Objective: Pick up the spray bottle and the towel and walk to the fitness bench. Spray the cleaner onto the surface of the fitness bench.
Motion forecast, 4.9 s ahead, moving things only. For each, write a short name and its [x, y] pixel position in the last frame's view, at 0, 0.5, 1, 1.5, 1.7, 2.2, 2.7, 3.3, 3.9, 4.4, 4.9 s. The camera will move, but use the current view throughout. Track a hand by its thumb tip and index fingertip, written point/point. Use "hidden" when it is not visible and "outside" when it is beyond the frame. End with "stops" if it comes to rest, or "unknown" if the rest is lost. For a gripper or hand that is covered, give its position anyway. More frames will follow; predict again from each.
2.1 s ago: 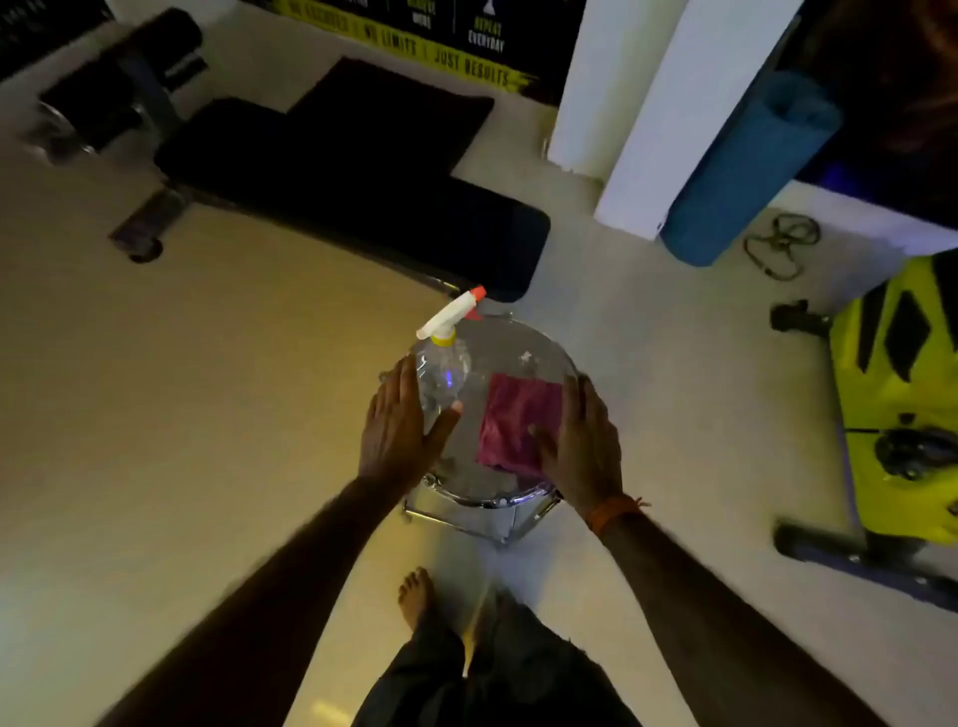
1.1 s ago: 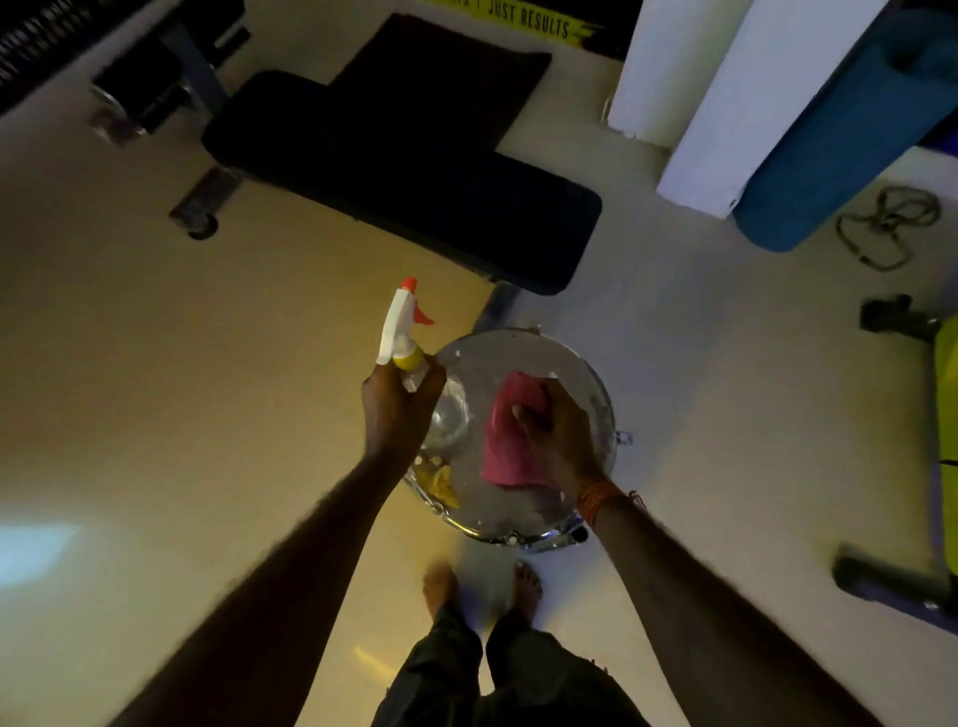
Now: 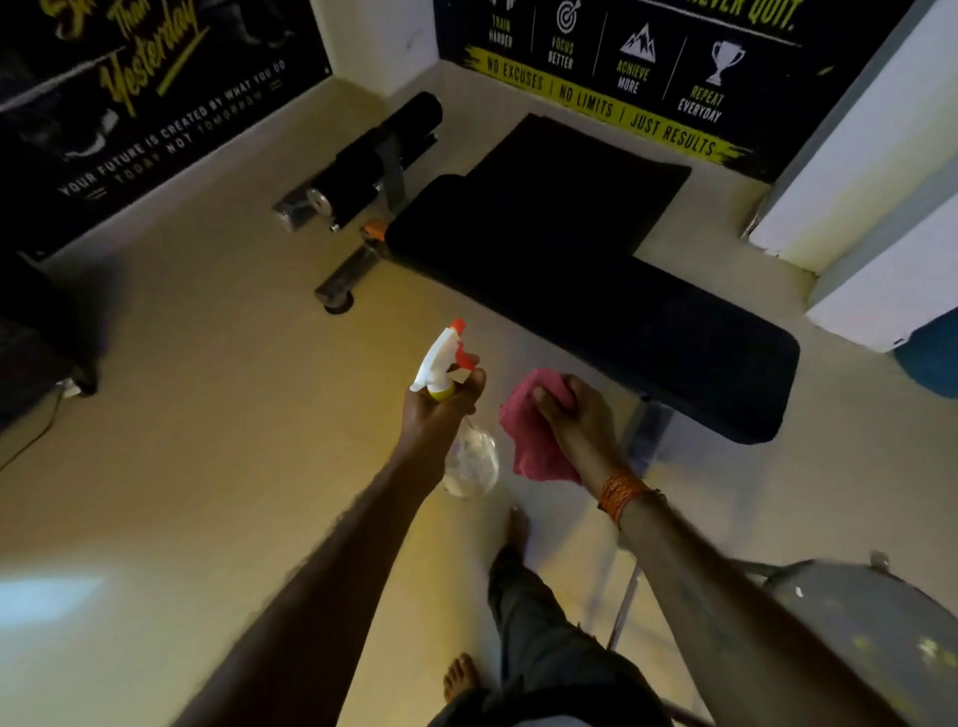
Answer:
clear spray bottle with white and red trigger: [458, 421] [483, 245] [514, 197] [540, 221] [543, 243] [545, 240] [495, 217] [436, 207] [437, 228] [426, 249] [440, 252]
folded pink towel: [537, 426] [545, 260] [570, 244] [572, 274] [575, 286] [575, 287] [586, 287] stops
left hand: [482, 375]/[475, 344] [503, 218]/[489, 182] [540, 184]/[535, 172] [558, 216]/[555, 204] [560, 235]/[551, 238] [562, 231]/[550, 238] [509, 209]/[505, 204] [454, 189]/[448, 198] [446, 204]/[441, 202] [420, 223]/[415, 228] [447, 230]/[444, 227]
right hand: [534, 390]/[541, 393] [539, 226]/[542, 231] [573, 214]/[581, 218] [583, 255]/[589, 254] [590, 281]/[600, 264] [578, 279]/[595, 267] [518, 245]/[526, 227] [469, 234]/[478, 199] [468, 234]/[467, 207] [465, 249]/[463, 220] [481, 259]/[486, 232]

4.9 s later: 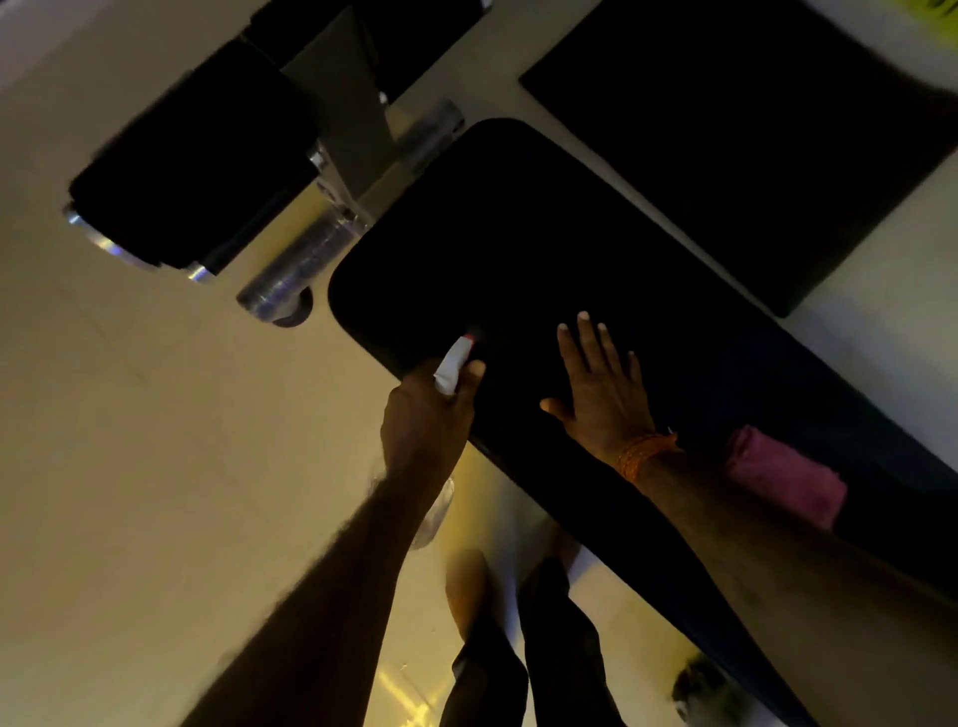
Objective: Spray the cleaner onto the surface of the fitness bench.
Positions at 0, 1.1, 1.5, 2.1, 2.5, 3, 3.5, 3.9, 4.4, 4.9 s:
clear spray bottle with white and red trigger: [439, 445] [521, 459] [458, 530] [507, 549] [601, 475] [657, 415] [756, 409] [826, 469] [797, 478] [797, 478]
folded pink towel: [786, 478] [786, 478] [786, 478] [786, 478] [786, 478] [786, 478] [910, 545] outside outside outside
left hand: [468, 364]/[462, 334] [619, 417]/[612, 383] [522, 481]/[513, 444] [605, 533]/[594, 490] [726, 457]/[717, 417] [799, 397]/[781, 377] [880, 411]/[904, 398] outside [855, 554]/[789, 459] [674, 408]/[681, 444]
right hand: [545, 399]/[568, 325] [621, 454]/[677, 392] [600, 508]/[632, 438] [624, 529]/[668, 465] [669, 496]/[719, 436] [695, 471]/[747, 413] [790, 496]/[803, 507] [946, 593]/outside outside/[949, 641] [771, 472]/[769, 456]

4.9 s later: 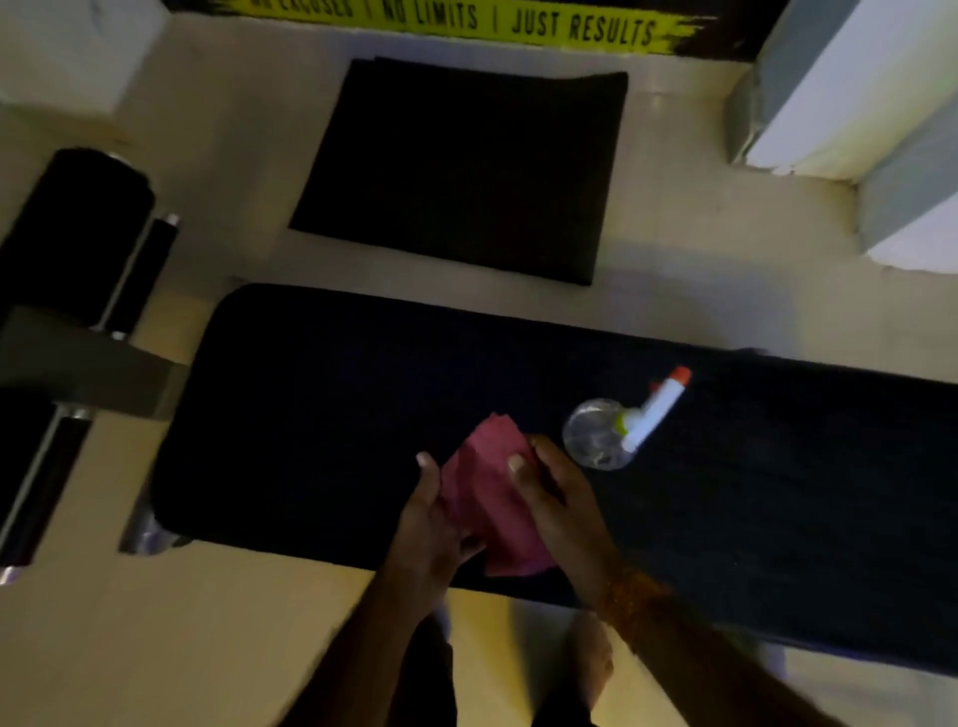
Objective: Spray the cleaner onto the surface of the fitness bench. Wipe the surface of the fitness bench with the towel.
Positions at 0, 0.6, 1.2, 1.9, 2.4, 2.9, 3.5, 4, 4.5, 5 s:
folded pink towel: [495, 495] [292, 419] [271, 351] [254, 324] [250, 349] [206, 379] [184, 455] [231, 489] [273, 430] [338, 379]
left hand: [428, 451]/[479, 464] [250, 395]/[235, 386] [319, 372]/[295, 325] [293, 332]/[280, 299] [286, 364]/[276, 330] [238, 382]/[215, 355] [216, 453]/[196, 429] [273, 496]/[252, 466] [312, 438]/[297, 403] [369, 400]/[367, 356]
right hand: [511, 459]/[502, 448] [301, 374]/[309, 375] [328, 354]/[328, 320] [332, 358]/[331, 321] [327, 361]/[327, 323] [308, 397]/[302, 356] [302, 427]/[293, 384] [331, 446]/[325, 402] [380, 430]/[386, 387] [408, 390]/[424, 351]

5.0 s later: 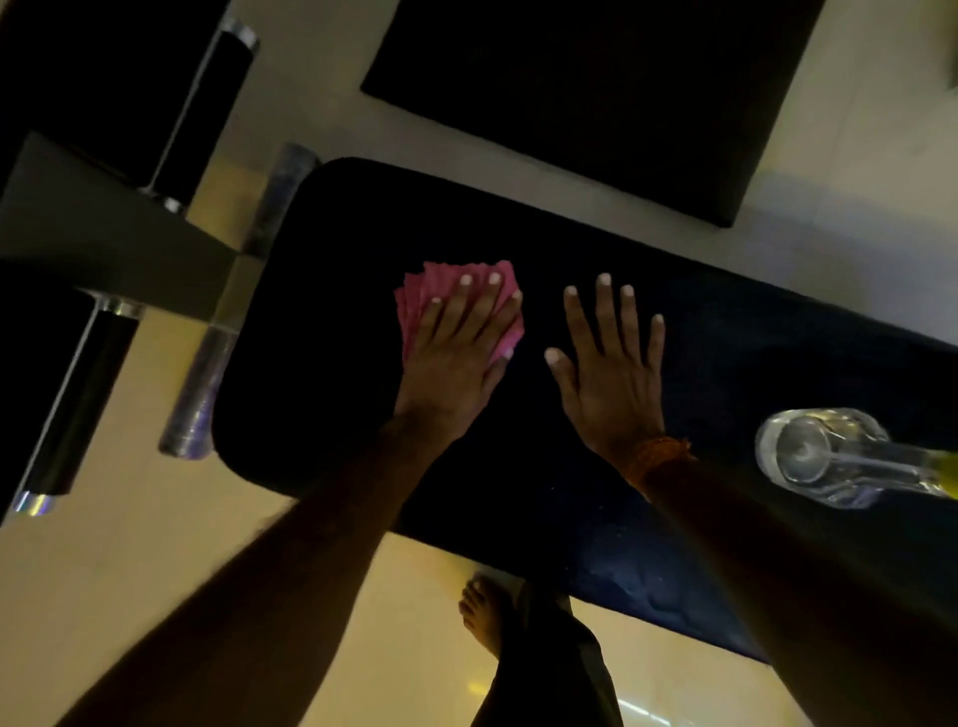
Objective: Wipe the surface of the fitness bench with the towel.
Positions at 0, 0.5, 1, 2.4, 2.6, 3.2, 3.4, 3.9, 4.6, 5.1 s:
folded pink towel: [458, 313] [512, 257] [575, 289] [623, 361] [595, 395] [507, 415] [520, 463] [477, 485] [589, 470] [640, 518]
left hand: [499, 350]/[505, 290] [563, 291]/[564, 232] [599, 342]/[629, 290] [628, 411]/[668, 365] [598, 450]/[639, 408] [523, 458]/[535, 399] [550, 510]/[556, 449] [501, 525]/[490, 466] [621, 514]/[626, 450] [680, 566]/[677, 500]
right hand: [559, 347]/[581, 294] [592, 344]/[613, 291] [626, 367]/[667, 322] [656, 478]/[705, 436] [652, 483]/[697, 438] [641, 509]/[673, 451] [622, 513]/[648, 453] [637, 524]/[661, 464] [684, 561]/[712, 502] [705, 562]/[734, 502]

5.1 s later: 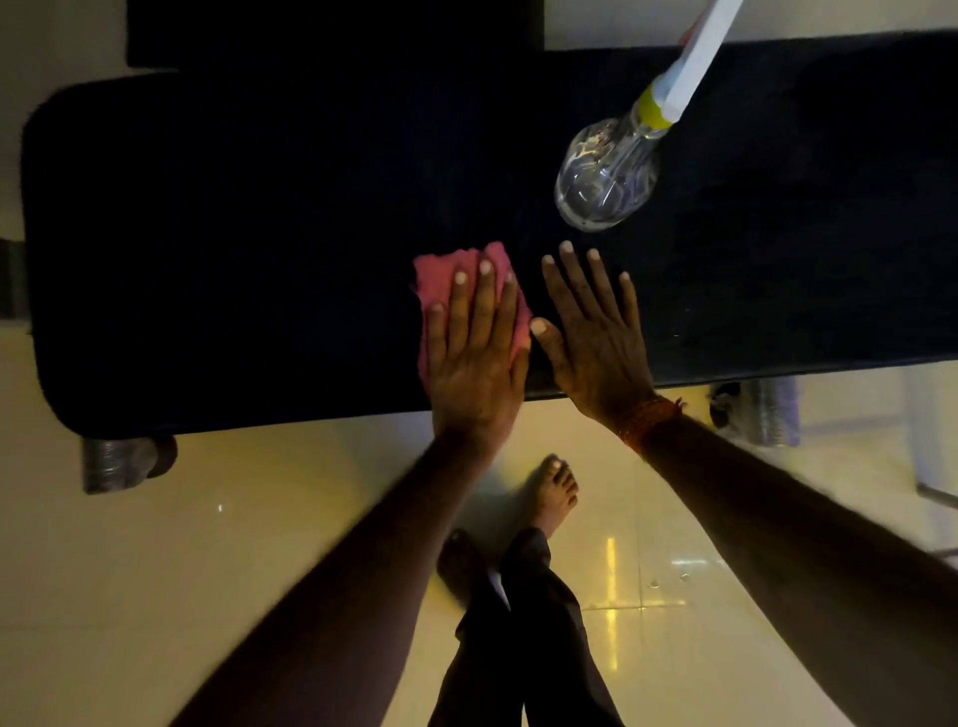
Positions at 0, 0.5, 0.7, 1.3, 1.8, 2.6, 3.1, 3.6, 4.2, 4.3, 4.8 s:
folded pink towel: [472, 307] [495, 283] [493, 235] [499, 198] [497, 117] [495, 204] [507, 207] [512, 255] [543, 320] [486, 246] [463, 178]
left hand: [521, 333]/[497, 277] [539, 316]/[532, 255] [530, 266]/[531, 205] [524, 237]/[537, 175] [499, 155]/[523, 98] [492, 242]/[527, 196] [509, 247]/[541, 201] [541, 303]/[546, 241] [567, 364]/[573, 308] [520, 285]/[504, 226] [509, 219]/[482, 157]
right hand: [540, 319]/[556, 261] [583, 298]/[613, 246] [584, 287]/[616, 238] [554, 274]/[610, 244] [539, 251]/[606, 242] [533, 254]/[599, 243] [556, 292]/[610, 261] [607, 305]/[641, 268] [634, 320]/[655, 276] [633, 318]/[656, 276] [582, 278]/[623, 243]

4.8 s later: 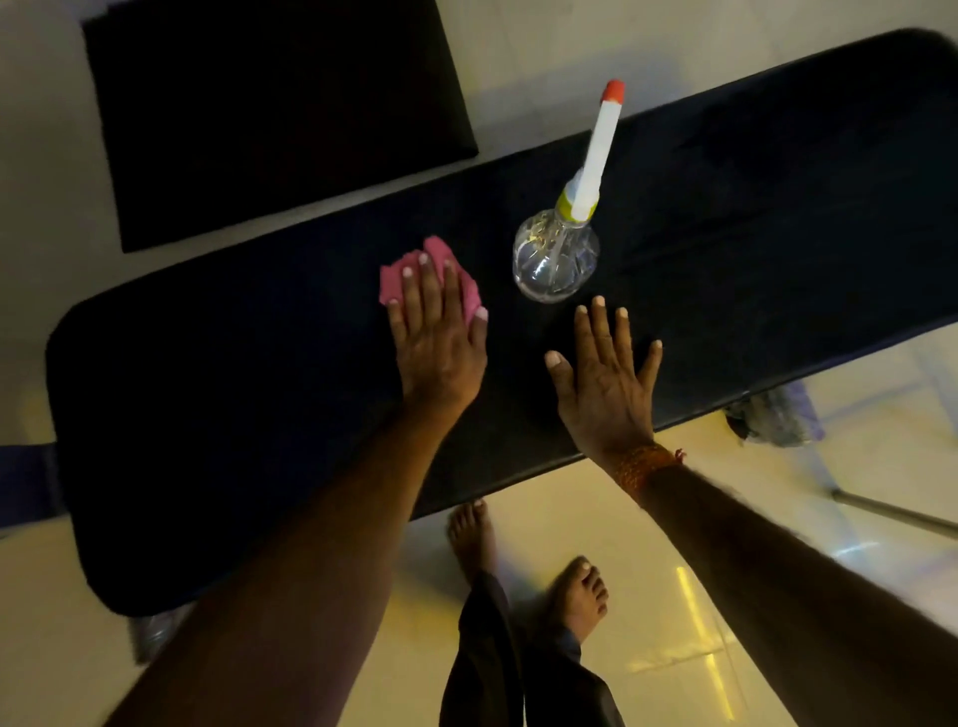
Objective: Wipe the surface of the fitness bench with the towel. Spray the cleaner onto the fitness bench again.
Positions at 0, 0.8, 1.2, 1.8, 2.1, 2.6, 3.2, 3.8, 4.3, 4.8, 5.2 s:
clear spray bottle with white and red trigger: [566, 226] [566, 226] [569, 224] [724, 221] [948, 166] outside outside [882, 389] [767, 280] [713, 286] [755, 406]
folded pink towel: [430, 286] [437, 327] [419, 315] [422, 325] stops
left hand: [478, 315]/[440, 269] [422, 311]/[377, 265] [500, 310]/[474, 236] [602, 293]/[580, 207] [764, 240]/[755, 141] [823, 253]/[815, 135] [832, 294]/[827, 201] [719, 340]/[715, 235] [629, 329]/[581, 229] [620, 345]/[553, 268] [609, 393]/[549, 316]
right hand: [556, 351]/[586, 308] [538, 317]/[596, 271] [531, 262]/[600, 208] [700, 150]/[720, 143] [890, 93]/[931, 63] [954, 97]/[954, 115] outside [851, 275]/[857, 257] [699, 187]/[697, 173] [626, 222]/[623, 215] [662, 333]/[657, 301]

